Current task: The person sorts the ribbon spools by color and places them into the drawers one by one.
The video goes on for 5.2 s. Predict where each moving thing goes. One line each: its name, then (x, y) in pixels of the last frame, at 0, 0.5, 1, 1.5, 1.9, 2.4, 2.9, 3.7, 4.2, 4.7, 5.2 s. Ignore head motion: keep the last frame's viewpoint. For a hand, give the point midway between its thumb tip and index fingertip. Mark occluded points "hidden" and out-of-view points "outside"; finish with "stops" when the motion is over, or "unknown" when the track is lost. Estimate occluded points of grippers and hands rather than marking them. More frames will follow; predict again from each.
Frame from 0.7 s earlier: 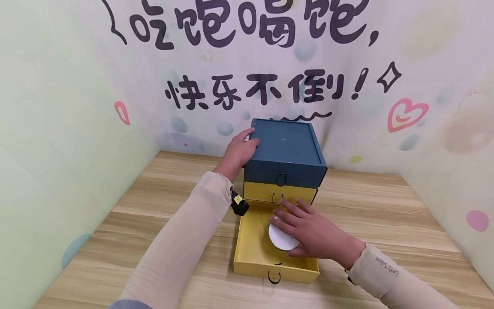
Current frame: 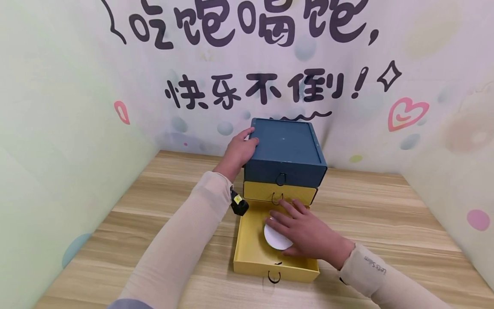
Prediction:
green ribbon spool with white face: (279, 233) (276, 233) (277, 233) (277, 233) (277, 234) (277, 234) (277, 234) (277, 225) (277, 217) (278, 212) (277, 208)
yellow drawer with black loop handle: (276, 245) (276, 245) (276, 245) (276, 245) (276, 245) (276, 245) (277, 245) (277, 235) (276, 227) (276, 224) (276, 219)
right hand: (272, 237) (268, 236) (269, 235) (269, 234) (274, 231) (268, 245) (267, 249) (270, 238) (271, 228) (271, 220) (272, 212)

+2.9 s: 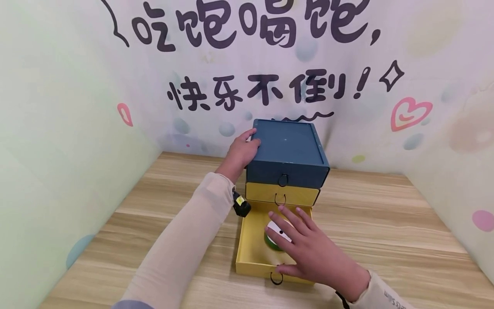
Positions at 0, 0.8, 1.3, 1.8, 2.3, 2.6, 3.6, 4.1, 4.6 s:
green ribbon spool with white face: (279, 235) (279, 226) (279, 218) (280, 213) (279, 209) (280, 208) hidden hidden hidden
yellow drawer with black loop handle: (279, 246) (279, 236) (278, 228) (278, 225) (278, 220) (279, 219) (279, 213) stops
right hand: (269, 250) (272, 239) (273, 229) (273, 221) (274, 213) (274, 210) (276, 202) stops

